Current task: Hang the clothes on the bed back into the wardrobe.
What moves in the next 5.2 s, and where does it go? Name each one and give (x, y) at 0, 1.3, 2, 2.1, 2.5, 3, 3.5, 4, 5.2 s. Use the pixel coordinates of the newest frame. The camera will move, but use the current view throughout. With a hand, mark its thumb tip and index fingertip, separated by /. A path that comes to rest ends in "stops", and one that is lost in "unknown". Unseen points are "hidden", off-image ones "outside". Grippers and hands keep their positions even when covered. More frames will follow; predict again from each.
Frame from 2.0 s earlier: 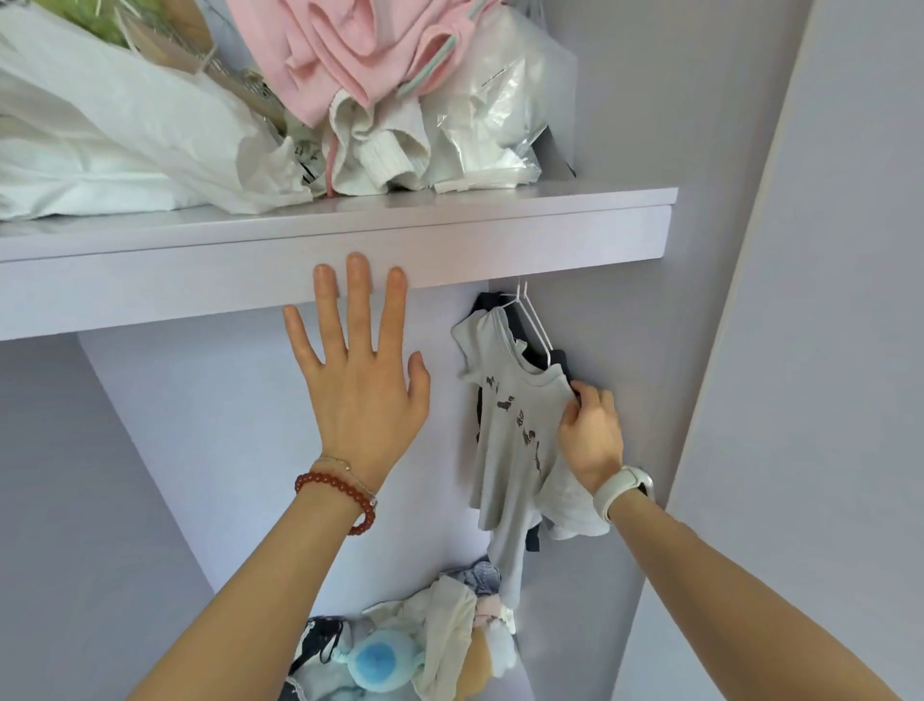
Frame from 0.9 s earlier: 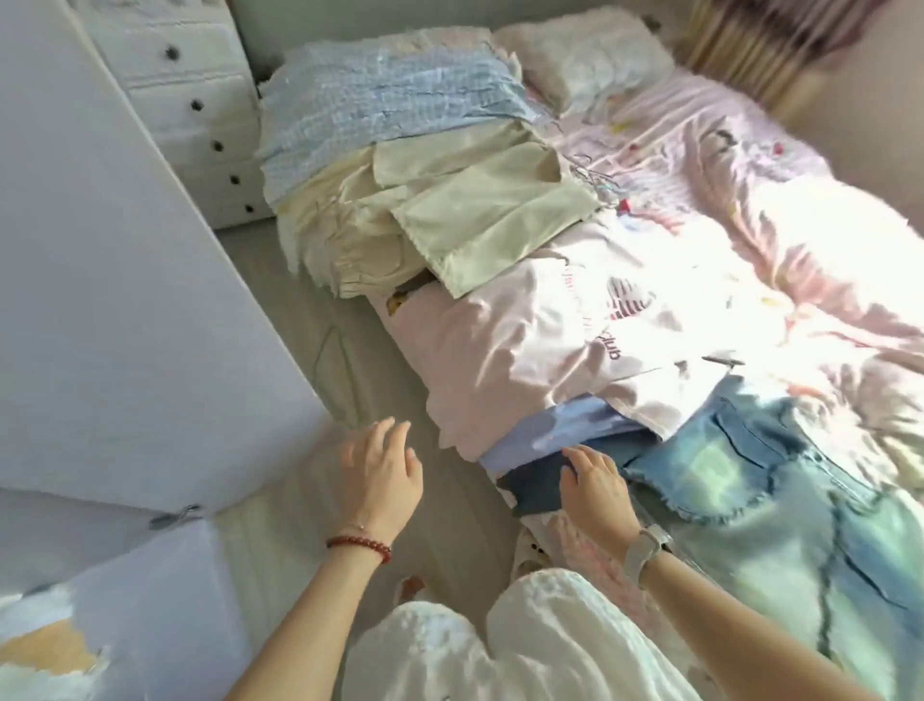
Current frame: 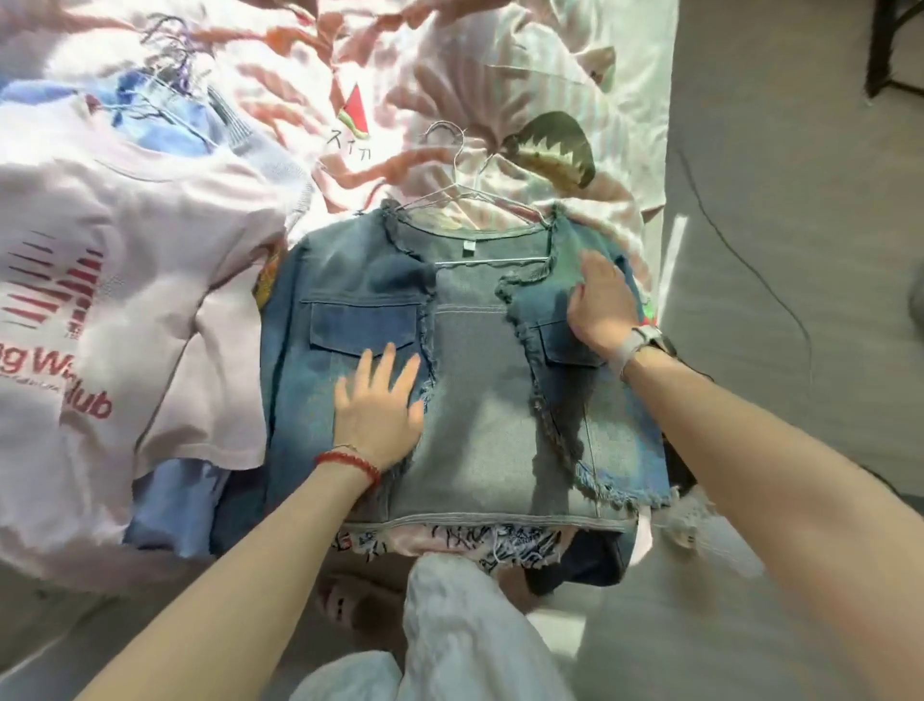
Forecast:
frayed denim jacket: (469, 376) (477, 378) (490, 428) (486, 442) (252, 626) outside outside outside hidden
left hand: (417, 396)/(412, 348) (411, 357)/(408, 328) (404, 312)/(392, 320) (367, 355)/(362, 365) outside outside unknown
right hand: (581, 285)/(586, 250) (585, 264)/(586, 254) (615, 280)/(614, 251) (581, 286)/(580, 262) (246, 512)/(235, 495) outside unknown

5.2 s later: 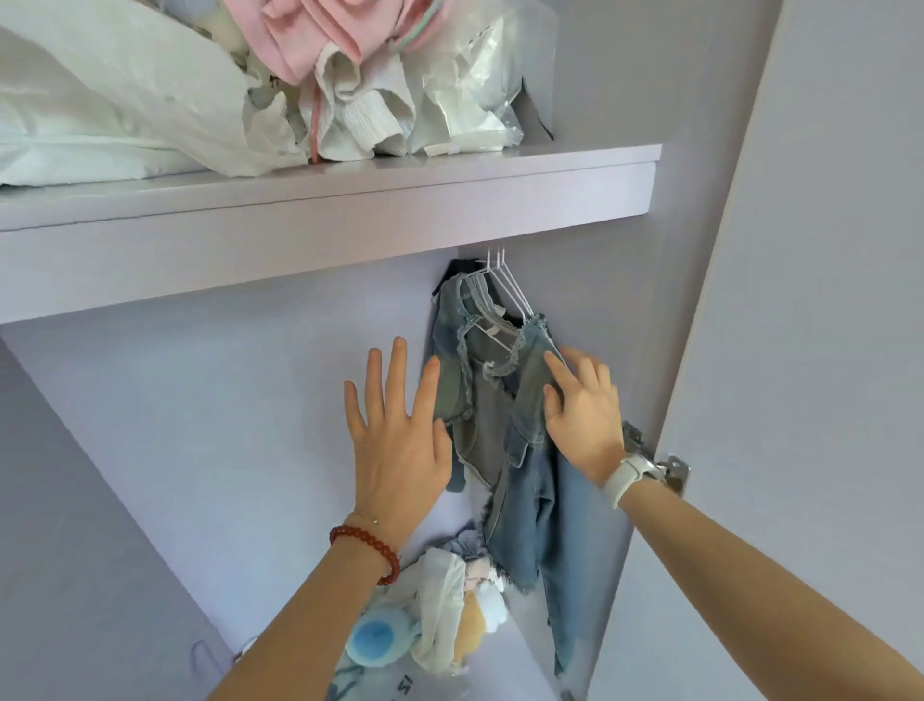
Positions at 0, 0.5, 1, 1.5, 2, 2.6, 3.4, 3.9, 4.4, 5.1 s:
frayed denim jacket: (513, 434) (563, 499) stops
blue and cream crochet top: hidden hidden hidden hidden hidden hidden hidden outside outside (472, 442)
left hand: (430, 425)/(428, 359) outside unknown
right hand: (552, 389)/(550, 355) outside unknown

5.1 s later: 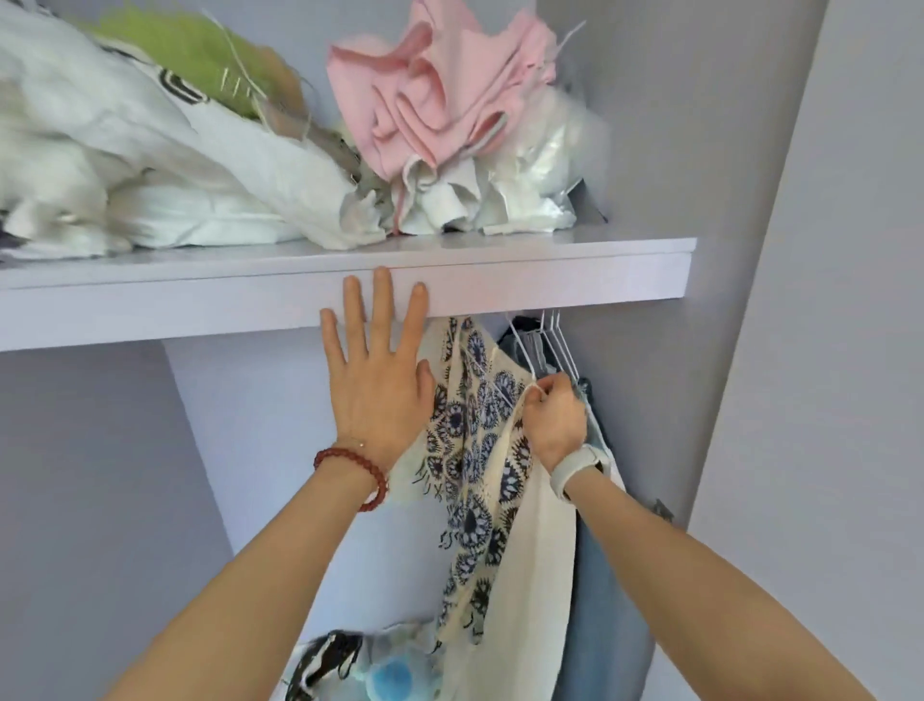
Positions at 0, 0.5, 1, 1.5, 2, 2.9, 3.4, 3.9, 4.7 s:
blue and cream crochet top: (491, 484) (511, 464) stops
left hand: (416, 357)/(411, 282) (420, 347)/(412, 282) (490, 444)/(481, 382) outside unknown
right hand: (539, 388)/(540, 388) (544, 395)/(544, 391) (600, 515)/(604, 481) unknown

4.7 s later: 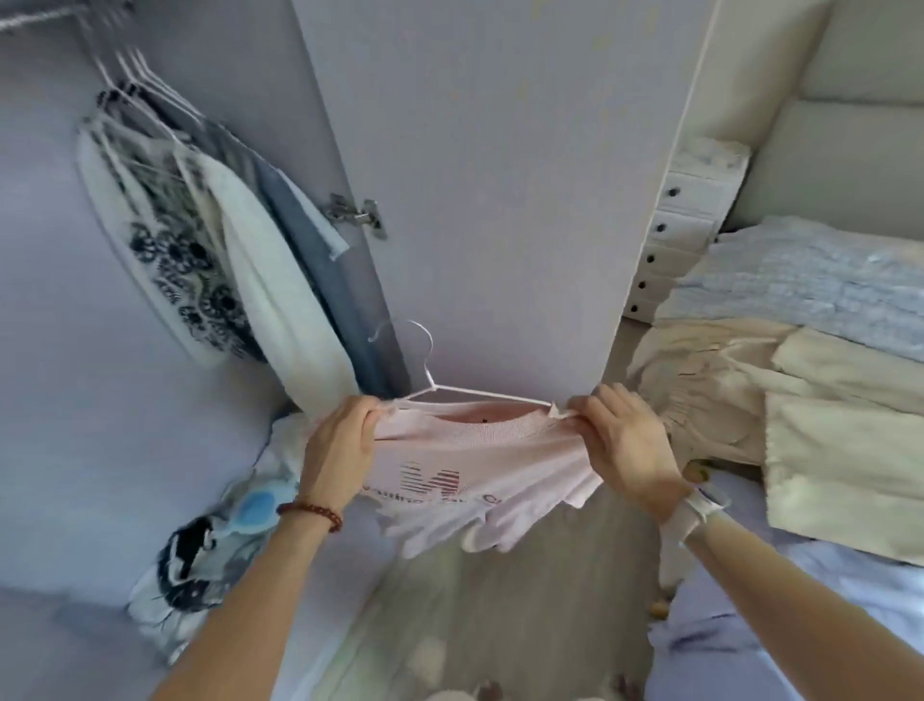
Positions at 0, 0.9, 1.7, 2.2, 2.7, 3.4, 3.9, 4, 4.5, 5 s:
pink Waiting Wave Club T-shirt: (469, 477) (213, 412) (67, 216) (93, 207) (356, 319) stops
light blue collared shirt: (808, 622) (808, 622) (808, 622) (808, 622) (808, 622) (808, 622) (808, 622) (808, 622) (808, 622) outside
left hand: (372, 411)/(378, 413) (17, 387)/(15, 392) outside outside (122, 253)/(78, 189) (563, 453)/(582, 424) (919, 684)/outside outside outside outside
right hand: (580, 407)/(576, 406) (282, 290)/(291, 287) (110, 136)/(121, 142) (156, 144)/(164, 151) (226, 220)/(202, 190) (660, 525)/(663, 502) outside outside outside outside

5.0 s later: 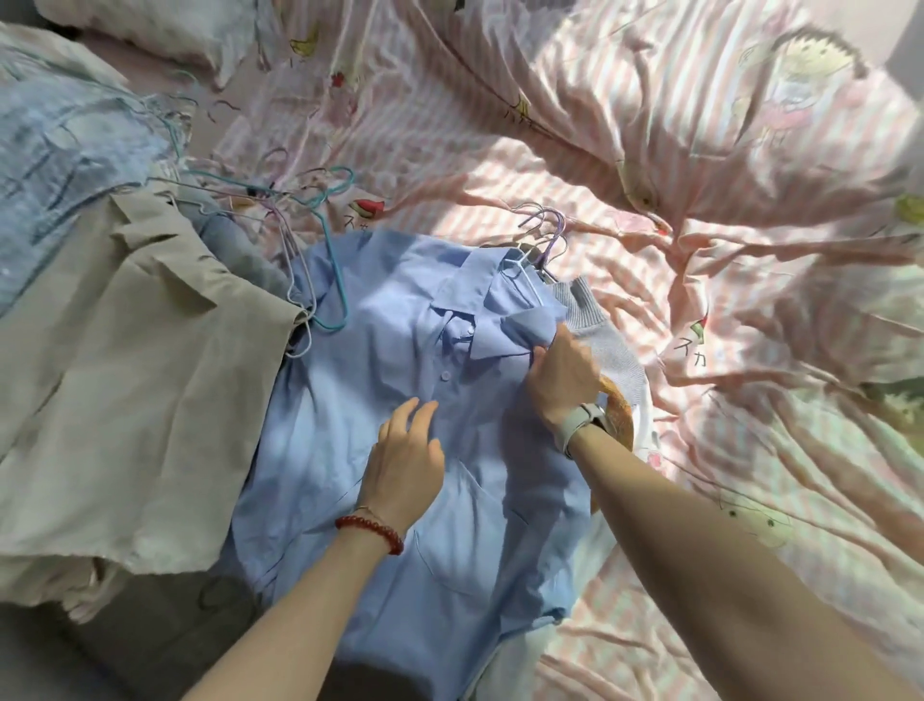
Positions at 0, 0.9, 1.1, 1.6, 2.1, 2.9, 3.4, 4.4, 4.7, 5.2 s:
light blue collared shirt: (426, 434) (413, 595) (329, 674) outside hidden hidden hidden hidden hidden hidden
left hand: (427, 435)/(430, 395) (355, 564)/(349, 566) (174, 697)/(197, 676) outside unknown
right hand: (545, 349)/(558, 336) (530, 479)/(540, 468) (375, 541)/(404, 519) outside unknown

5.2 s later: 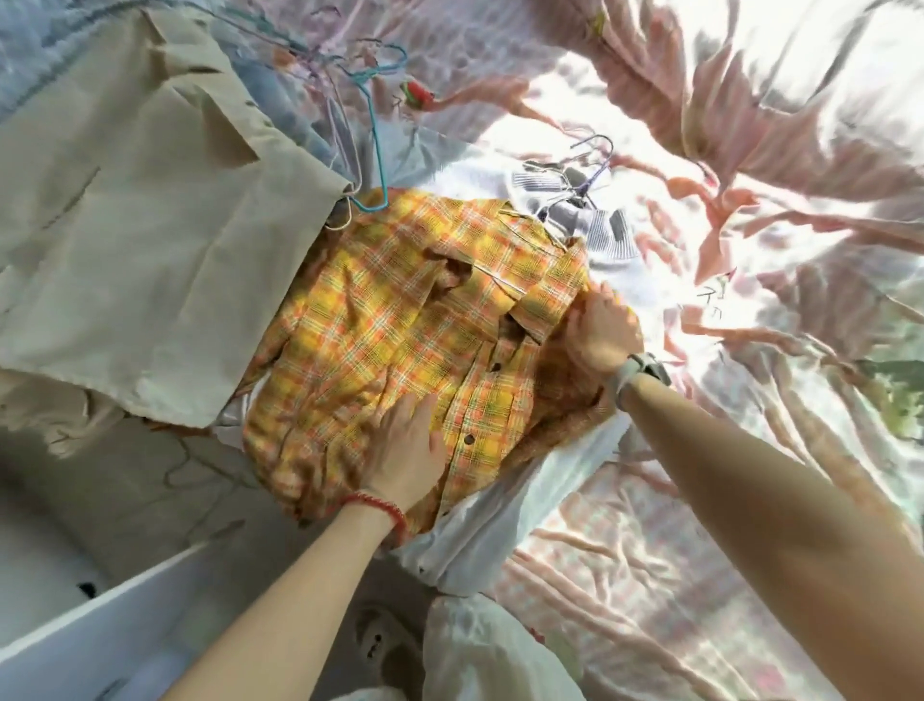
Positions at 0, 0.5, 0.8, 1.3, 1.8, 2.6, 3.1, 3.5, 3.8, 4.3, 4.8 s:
yellow plaid shirt: (419, 354) (432, 382) (448, 426) (387, 468) outside outside hidden hidden hidden hidden hidden
left hand: (438, 424)/(431, 384) (428, 296)/(421, 248) (482, 315)/(489, 310) (286, 487)/(294, 469) outside unknown
right hand: (576, 311)/(587, 290) (579, 314)/(581, 320) (626, 380)/(621, 383) (459, 422)/(471, 416) outside unknown

